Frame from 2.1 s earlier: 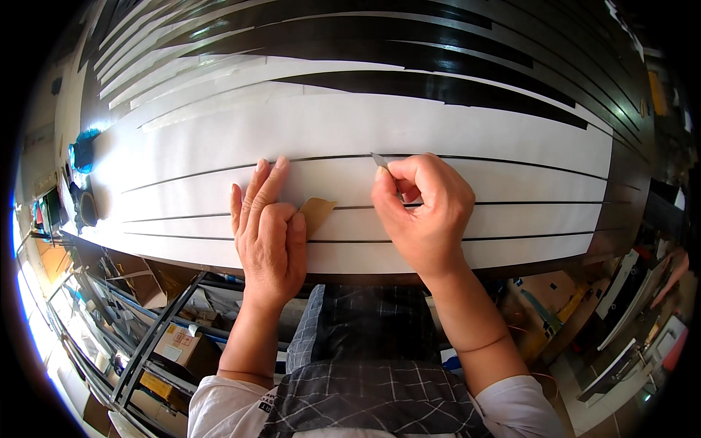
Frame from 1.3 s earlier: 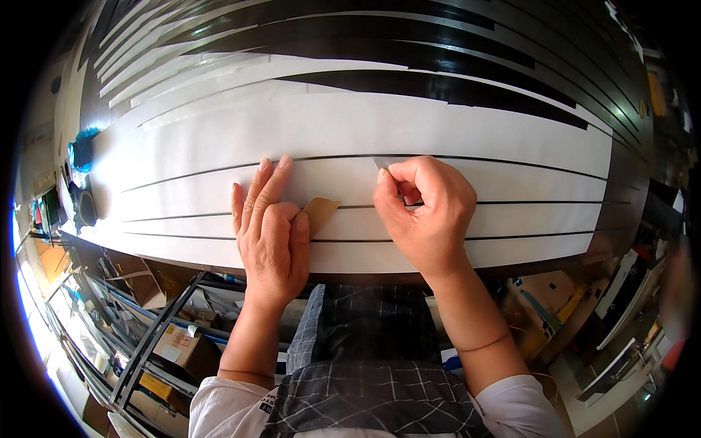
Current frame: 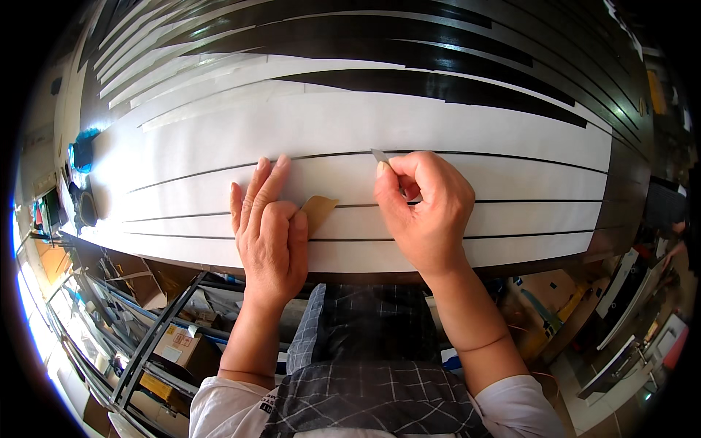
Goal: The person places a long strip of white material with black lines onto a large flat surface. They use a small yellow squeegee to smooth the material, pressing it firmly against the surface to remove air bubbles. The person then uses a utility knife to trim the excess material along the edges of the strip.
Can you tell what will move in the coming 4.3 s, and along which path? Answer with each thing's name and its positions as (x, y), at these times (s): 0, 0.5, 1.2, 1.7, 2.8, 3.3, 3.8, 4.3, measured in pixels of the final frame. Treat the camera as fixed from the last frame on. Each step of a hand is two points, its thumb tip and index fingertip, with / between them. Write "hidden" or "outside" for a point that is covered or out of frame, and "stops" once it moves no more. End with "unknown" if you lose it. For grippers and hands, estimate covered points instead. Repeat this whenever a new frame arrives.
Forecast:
small metal knife blade: (380, 157) (395, 145) (379, 156) stops
small yellow squeegee: (318, 212) (320, 215) (363, 215) stops
left hand: (295, 208)/(293, 217) (297, 213)/(294, 217) (342, 214)/(335, 217) stops
right hand: (383, 168)/(397, 179) (415, 146)/(407, 137) (397, 157)/(389, 151) (400, 159)/(391, 156) stops

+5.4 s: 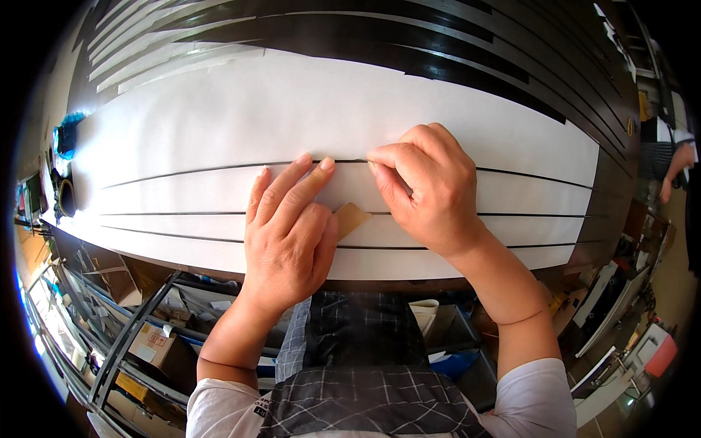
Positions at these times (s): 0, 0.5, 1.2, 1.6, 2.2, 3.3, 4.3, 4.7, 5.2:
small metal knife blade: (369, 162) (368, 165) (367, 167) (369, 170) (362, 177) (454, 117) stops
small yellow squeegee: (348, 219) (347, 219) (348, 219) (349, 219) (348, 220) (345, 149) (285, 155) (277, 157) (275, 157)
left hand: (325, 218)/(319, 224) (324, 218)/(317, 224) (325, 218)/(319, 224) (325, 218)/(319, 223) (325, 219)/(319, 226) (341, 154)/(326, 180) (291, 148)/(279, 180) stops
right hand: (382, 159)/(382, 160) (385, 165)/(381, 164) (383, 170)/(379, 169) (386, 170)/(385, 172) (378, 172)/(377, 172) (540, 175)/(566, 144) unknown

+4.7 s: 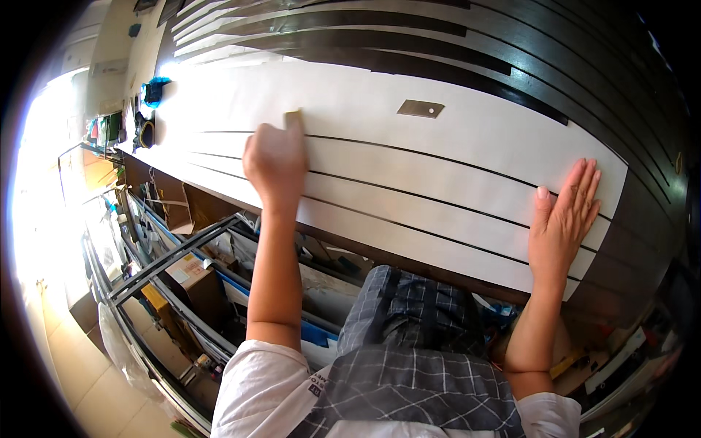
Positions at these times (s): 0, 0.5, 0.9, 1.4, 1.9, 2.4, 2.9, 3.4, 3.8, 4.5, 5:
small yellow squeegee: (296, 129) (291, 129) (291, 131) (293, 134) (259, 160) (335, 208) (277, 180) (283, 171) (298, 171) (335, 179) (335, 214)
left hand: (300, 123)/(288, 147) (300, 124)/(289, 145) (301, 122)/(289, 142) (296, 123)/(289, 144) (254, 149)/(256, 171) (338, 205)/(328, 225) (279, 165)/(277, 190) (291, 158)/(284, 180) (300, 158)/(291, 179) (333, 163)/(315, 181) (349, 191)/(333, 212)

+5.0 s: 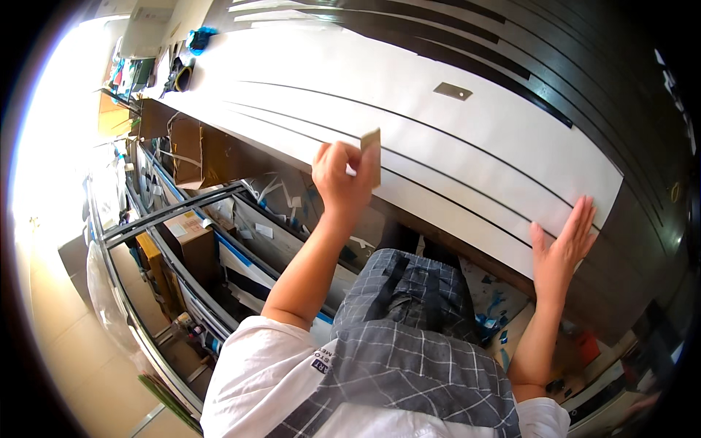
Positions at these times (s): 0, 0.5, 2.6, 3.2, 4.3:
small yellow squeegee: (371, 157) (408, 261) (553, 280) (636, 394) hidden
bunch of thin black strips: (400, 154) (400, 154) (552, 119) hidden hidden
left hand: (378, 151)/(362, 166) (423, 228)/(403, 235) (520, 234)/(517, 215) (657, 360)/(664, 348) unknown
right hand: (539, 220)/(585, 197) (609, 266)/(626, 252) (616, 352)/(610, 349) (652, 375)/(652, 370) unknown

